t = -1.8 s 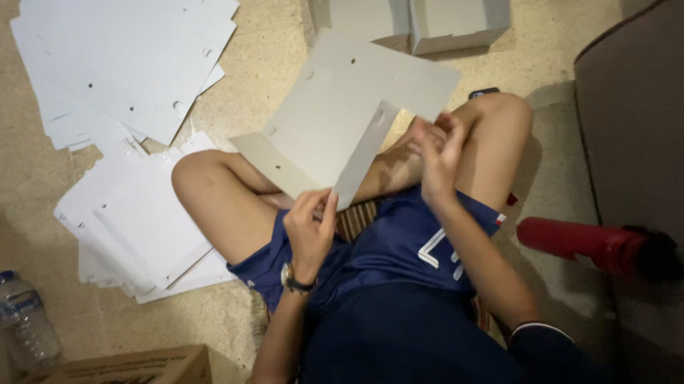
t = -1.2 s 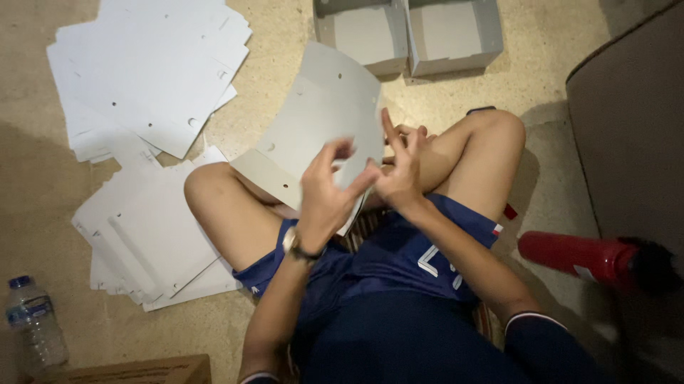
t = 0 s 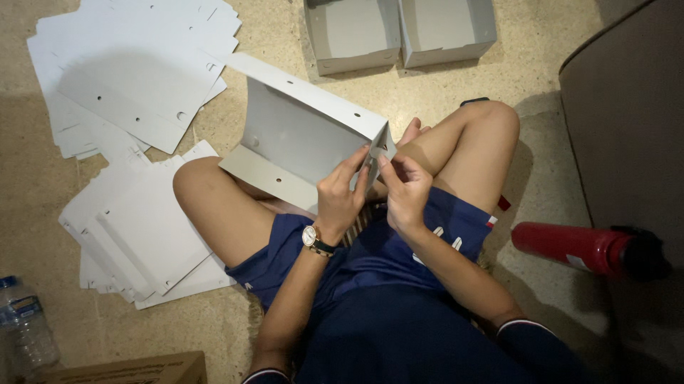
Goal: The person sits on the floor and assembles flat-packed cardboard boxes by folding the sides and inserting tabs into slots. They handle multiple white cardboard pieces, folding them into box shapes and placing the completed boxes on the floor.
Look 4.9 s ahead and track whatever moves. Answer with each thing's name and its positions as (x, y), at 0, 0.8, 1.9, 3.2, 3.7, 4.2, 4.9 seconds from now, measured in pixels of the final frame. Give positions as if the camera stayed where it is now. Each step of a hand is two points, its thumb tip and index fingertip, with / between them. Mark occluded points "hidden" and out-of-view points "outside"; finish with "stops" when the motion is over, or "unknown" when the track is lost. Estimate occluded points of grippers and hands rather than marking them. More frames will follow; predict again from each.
grey and white folding cardboard box: (305, 139) (305, 137) (355, 130) hidden (323, 98) (337, 93) (360, 110)
left hand: (366, 166)/(369, 147) (371, 172)/(373, 152) (411, 211)/(411, 208) (423, 343)/(418, 339) (309, 177)/(324, 177) (364, 126)/(348, 106) (373, 161)/(357, 177)
right hand: (381, 159)/(384, 157) (378, 158)/(382, 161) (390, 117)/(411, 57) unknown

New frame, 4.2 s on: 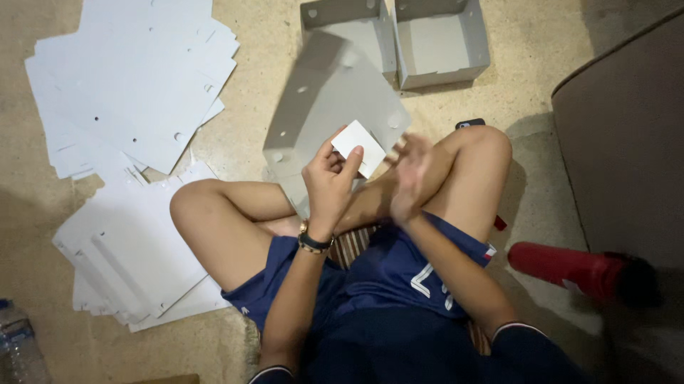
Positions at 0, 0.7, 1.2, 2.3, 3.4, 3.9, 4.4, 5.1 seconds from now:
grey and white folding cardboard box: (331, 117) (354, 134) (362, 139) (320, 115) (308, 107) (309, 108) (308, 111) (309, 116)
left hand: (358, 149)/(343, 130) (366, 185)/(351, 200) (384, 177)/(381, 188) (340, 152)/(331, 152) (343, 145)/(342, 144) (345, 148)/(343, 145) (346, 154)/(343, 148) (344, 157)/(340, 148)
right hand: (411, 177)/(424, 139) (401, 187)/(409, 167) (419, 177)/(419, 181) (364, 147)/(367, 148) (350, 143)/(353, 142) (348, 145)/(352, 144) (350, 150)/(352, 148) (347, 153)/(351, 150)

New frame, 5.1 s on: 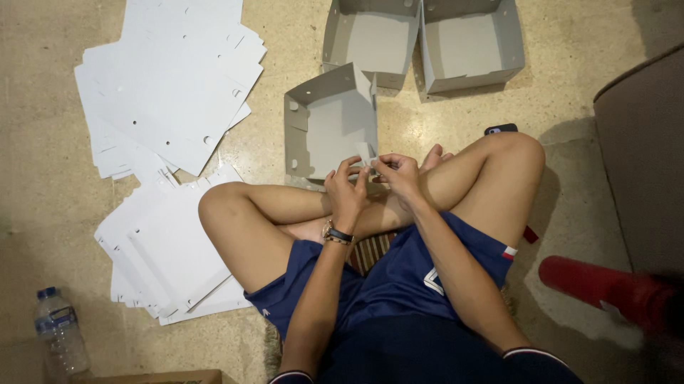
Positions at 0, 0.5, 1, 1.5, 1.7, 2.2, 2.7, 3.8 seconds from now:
left hand: (367, 167)/(363, 158) (370, 169)/(368, 161) (363, 168)/(362, 163) (362, 168)/(362, 163) (362, 169)/(362, 161) (366, 166)/(366, 160) (372, 165)/(371, 161) (375, 179)/(368, 169)

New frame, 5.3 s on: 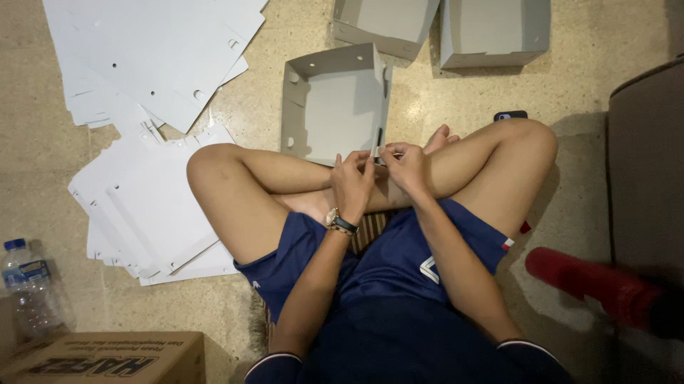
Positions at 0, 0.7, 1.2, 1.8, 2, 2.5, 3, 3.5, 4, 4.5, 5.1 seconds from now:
grey and white folding cardboard box: (335, 107) (332, 105) (328, 101) (328, 104) (342, 113) (342, 113) (339, 95) (339, 99) (340, 100) (330, 111) (297, 104)
left hand: (369, 160)/(370, 154) (366, 151)/(369, 149) (370, 150)/(370, 144) (370, 150)/(369, 146) (374, 165)/(374, 162) (397, 107)/(374, 92) (390, 95)/(392, 84) (388, 101)/(392, 86) (392, 102)/(395, 86) (394, 107)/(397, 92) (334, 58)/(329, 62)
right hand: (381, 151)/(380, 152) (383, 146)/(380, 148) (378, 140)/(376, 141) (384, 139)/(376, 139) (400, 96)/(411, 95) (406, 97)/(406, 90) (399, 96)/(400, 89) (398, 95)/(402, 93) (397, 97)/(402, 93) (402, 104)/(394, 100) (372, 91)/(379, 67)

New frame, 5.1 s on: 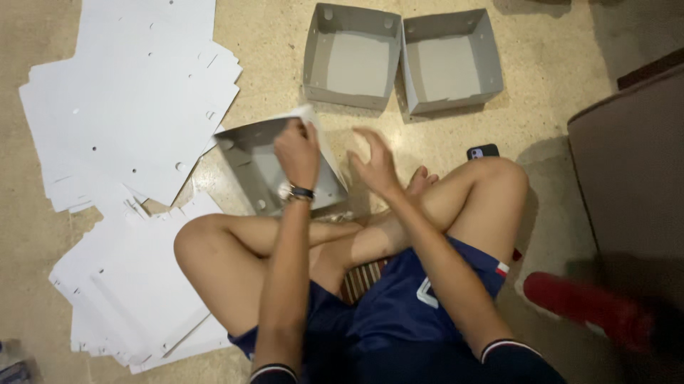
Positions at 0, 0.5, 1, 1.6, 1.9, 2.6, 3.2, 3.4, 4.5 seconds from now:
grey and white folding cardboard box: (280, 165) (273, 137) (284, 109) (303, 81) stops
assembled grey cardboard box: (353, 58) (359, 55) (392, 69) (396, 72) stops
assembled grey cardboard box: (451, 62) (452, 55) (482, 58) (486, 60) (488, 67) stops
square cardboard lid sheet: (150, 286) (150, 286) (150, 286) (150, 286) (150, 286) (157, 299) (34, 277) (149, 223) (343, 155)
left hand: (310, 125)/(306, 128) (312, 193)/(298, 160) (313, 147)/(315, 151) (304, 120)/(307, 103) (234, 180)/(214, 171) (140, 290)/(94, 334) outside (122, 277)/(153, 273) (307, 185)/(285, 166)
right hand: (350, 152)/(354, 128) (382, 106)/(380, 98) (431, 108)/(422, 109) (424, 118)/(420, 115) (419, 119)/(415, 96) (408, 119)/(413, 107) (405, 102)/(402, 100) (417, 113)/(384, 115) (385, 165)/(391, 146)

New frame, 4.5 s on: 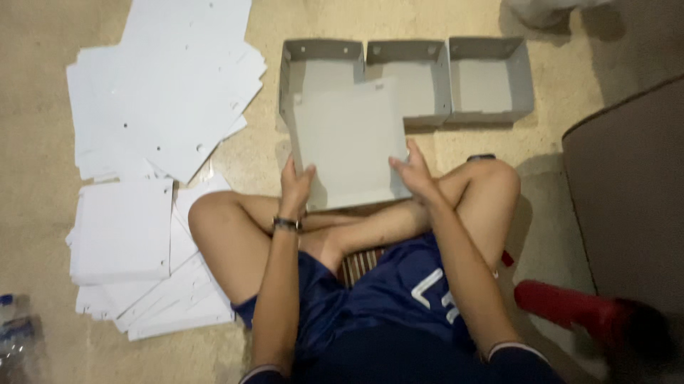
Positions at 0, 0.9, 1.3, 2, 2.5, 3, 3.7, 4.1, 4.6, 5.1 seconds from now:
square cardboard lid sheet: (349, 144) (343, 145) (330, 163) (332, 161) (336, 221) (334, 224) (331, 228) (334, 229) stops
left hand: (316, 164)/(297, 147) (315, 169)/(297, 151) (380, 141)/(380, 111) (335, 106)/(323, 103) (357, 156)/(357, 152) (352, 154)/(373, 147) (341, 156)/(366, 157) (348, 164)/(365, 164) (375, 158)/(362, 166) (369, 168)/(363, 160)
right hand: (387, 157)/(394, 141) (399, 142)/(401, 126) (367, 162)/(374, 142) (387, 166)/(395, 135) (377, 165)/(376, 150) (372, 160)/(373, 154) (368, 166)/(368, 161) (368, 162)/(369, 158) stops

